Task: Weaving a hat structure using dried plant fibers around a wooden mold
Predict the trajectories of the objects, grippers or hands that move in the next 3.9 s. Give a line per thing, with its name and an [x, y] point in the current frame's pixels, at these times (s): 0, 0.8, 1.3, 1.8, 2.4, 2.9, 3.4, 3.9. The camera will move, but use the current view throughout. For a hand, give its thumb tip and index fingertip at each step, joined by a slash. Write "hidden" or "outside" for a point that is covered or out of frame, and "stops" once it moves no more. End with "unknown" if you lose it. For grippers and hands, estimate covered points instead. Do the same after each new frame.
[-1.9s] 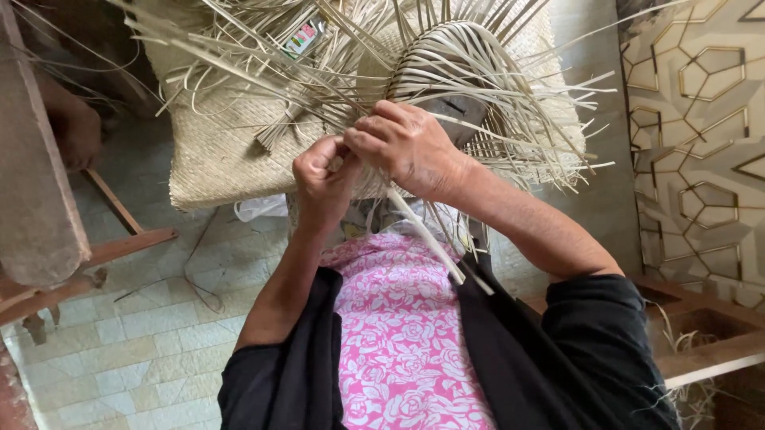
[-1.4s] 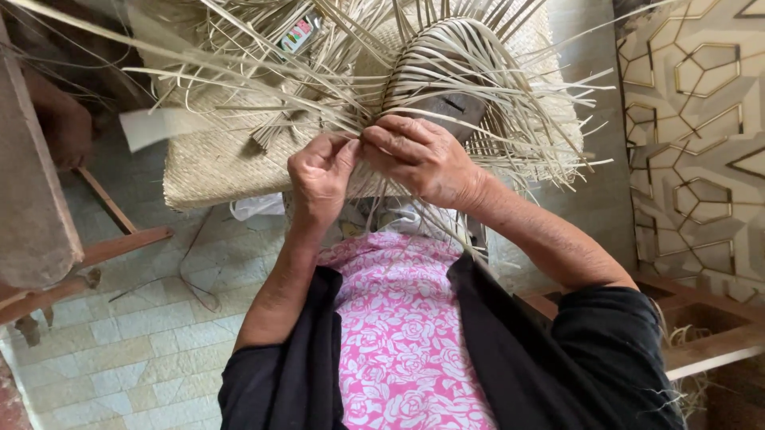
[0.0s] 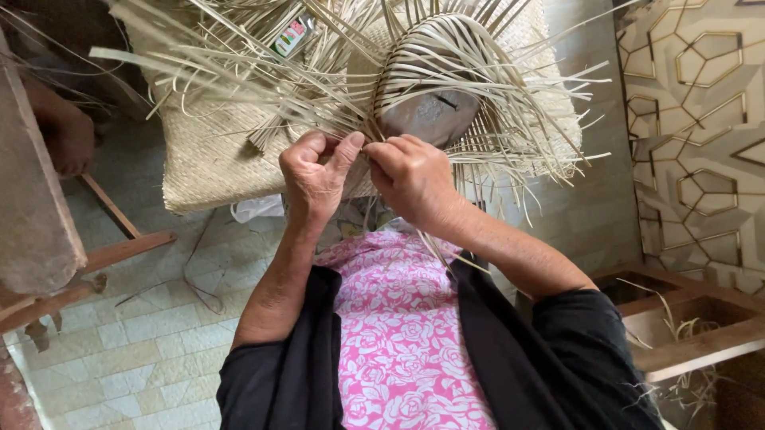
left hand: [360, 137]/[344, 155] [347, 139]/[336, 166] [350, 134]/[329, 171] [353, 136]/[323, 171] [354, 141]/[323, 176] [371, 120]/[358, 107] [383, 136]/[370, 128] [381, 130]/[373, 124]
right hand: [369, 160]/[370, 157] [525, 244]/[521, 251] [498, 205]/[503, 222] [386, 112]/[375, 101] [411, 75]/[401, 73] [431, 107]/[449, 124] [448, 80]/[451, 107] [449, 108]/[453, 118]

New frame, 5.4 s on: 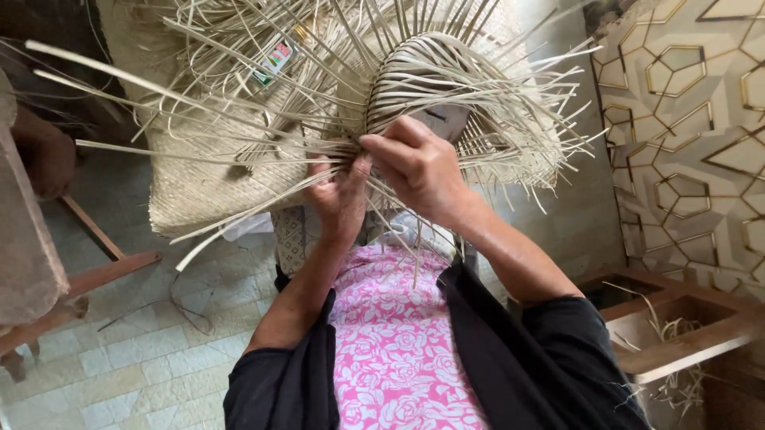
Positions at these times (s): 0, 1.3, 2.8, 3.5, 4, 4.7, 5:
left hand: [375, 152]/[354, 144] [368, 160]/[367, 147] [363, 154]/[359, 155] [367, 153]/[352, 151] [354, 162]/[346, 156] [302, 141]/[293, 149] [234, 114]/[241, 125]
right hand: [372, 152]/[363, 148] [350, 237]/[353, 238] [334, 209]/[329, 211] [304, 177]/[323, 191] [313, 162]/[310, 157] [309, 163]/[309, 153] [308, 167]/[307, 159]

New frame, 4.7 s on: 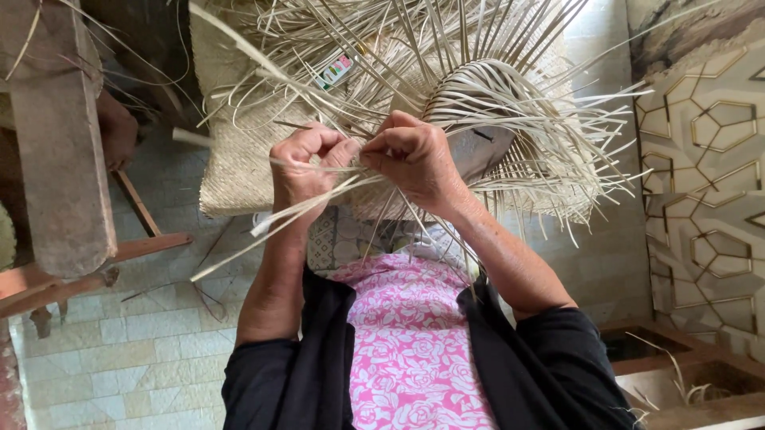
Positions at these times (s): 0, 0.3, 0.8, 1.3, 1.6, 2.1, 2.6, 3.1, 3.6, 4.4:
left hand: [360, 139]/[349, 146] [304, 108]/[308, 119] [305, 152]/[279, 132] [393, 179]/[385, 178] [391, 180]/[389, 180] [392, 178]/[390, 178] [395, 180]/[394, 179] [390, 176]/[386, 176] [392, 184]/[391, 178] [387, 175]/[382, 180]
right hand: [361, 161]/[363, 152] [360, 164]/[361, 156] [419, 134]/[414, 118] [442, 181]/[441, 186] [425, 197]/[430, 191] [433, 191]/[443, 170] [427, 198]/[442, 185] [443, 189]/[447, 181] [439, 152]/[426, 123] [375, 161]/[376, 171]

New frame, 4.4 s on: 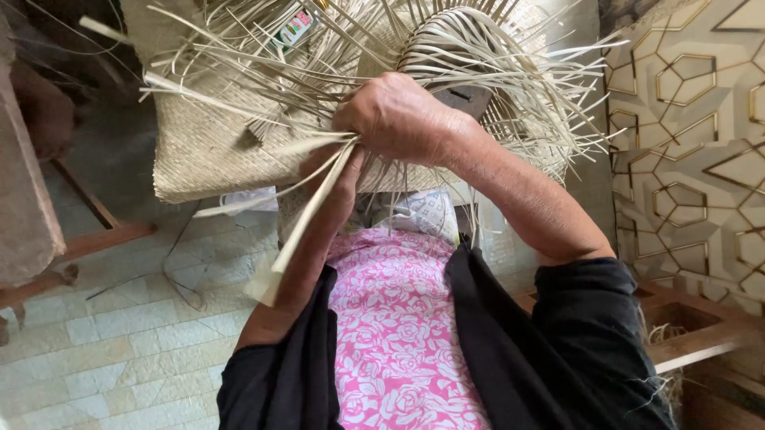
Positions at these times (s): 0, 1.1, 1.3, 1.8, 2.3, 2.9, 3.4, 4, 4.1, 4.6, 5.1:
left hand: [362, 147]/[356, 152] [359, 146]/[357, 152] [372, 142]/[356, 165] [377, 136]/[370, 158] [373, 145]/[368, 153] [370, 141]/[362, 155] [385, 136]/[369, 158] [381, 134]/[369, 134] [382, 118]/[369, 143] [384, 129]/[374, 129] [366, 137]/[371, 131]
right hand: [347, 131]/[349, 142] [356, 131]/[360, 136] [345, 123]/[354, 135] [369, 151]/[375, 147] [367, 125]/[365, 121] [348, 120]/[349, 133] [383, 143]/[373, 145] [389, 146]/[387, 151] [389, 153]/[388, 154] [391, 145]/[387, 147] [370, 134]/[381, 135]

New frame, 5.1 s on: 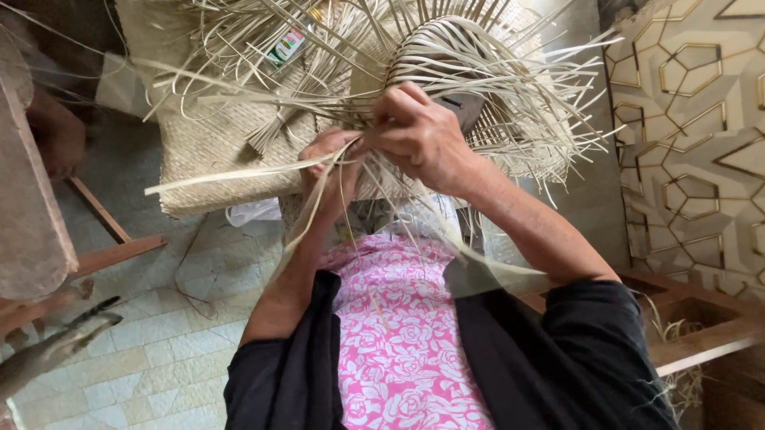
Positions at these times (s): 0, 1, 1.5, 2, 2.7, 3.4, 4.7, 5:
left hand: [358, 145]/[364, 138] [368, 135]/[369, 136] [363, 134]/[363, 145] [377, 137]/[364, 139] [377, 134]/[377, 128] [373, 126]/[362, 135] [382, 140]/[327, 121] [379, 130]/[358, 124]
right hand: [360, 143]/[371, 143] [346, 122]/[378, 125] [352, 123]/[363, 130] [383, 136]/[382, 130] [337, 77]/[360, 99] [351, 102]/[378, 122] [424, 127]/[414, 100] [413, 131]/[424, 126]

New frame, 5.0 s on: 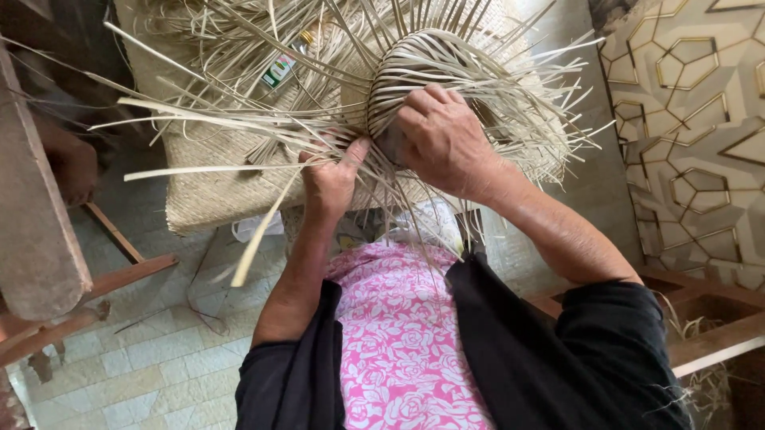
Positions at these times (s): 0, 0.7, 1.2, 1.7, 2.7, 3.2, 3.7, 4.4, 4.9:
left hand: [368, 141]/[348, 138] [364, 139]/[349, 137] [368, 135]/[353, 130] [361, 136]/[357, 116] [374, 138]/[354, 138] [371, 134]/[353, 126] [368, 145]/[356, 137] [350, 170]/[344, 165] [344, 178]/[349, 179]
right hand: [400, 141]/[410, 136] [400, 136]/[398, 136] [390, 148]/[395, 147] [381, 76]/[343, 25] [365, 148]/[355, 132] [369, 157]/[371, 159] [308, 229]/[312, 228] [355, 195]/[383, 161] [396, 133]/[380, 100]

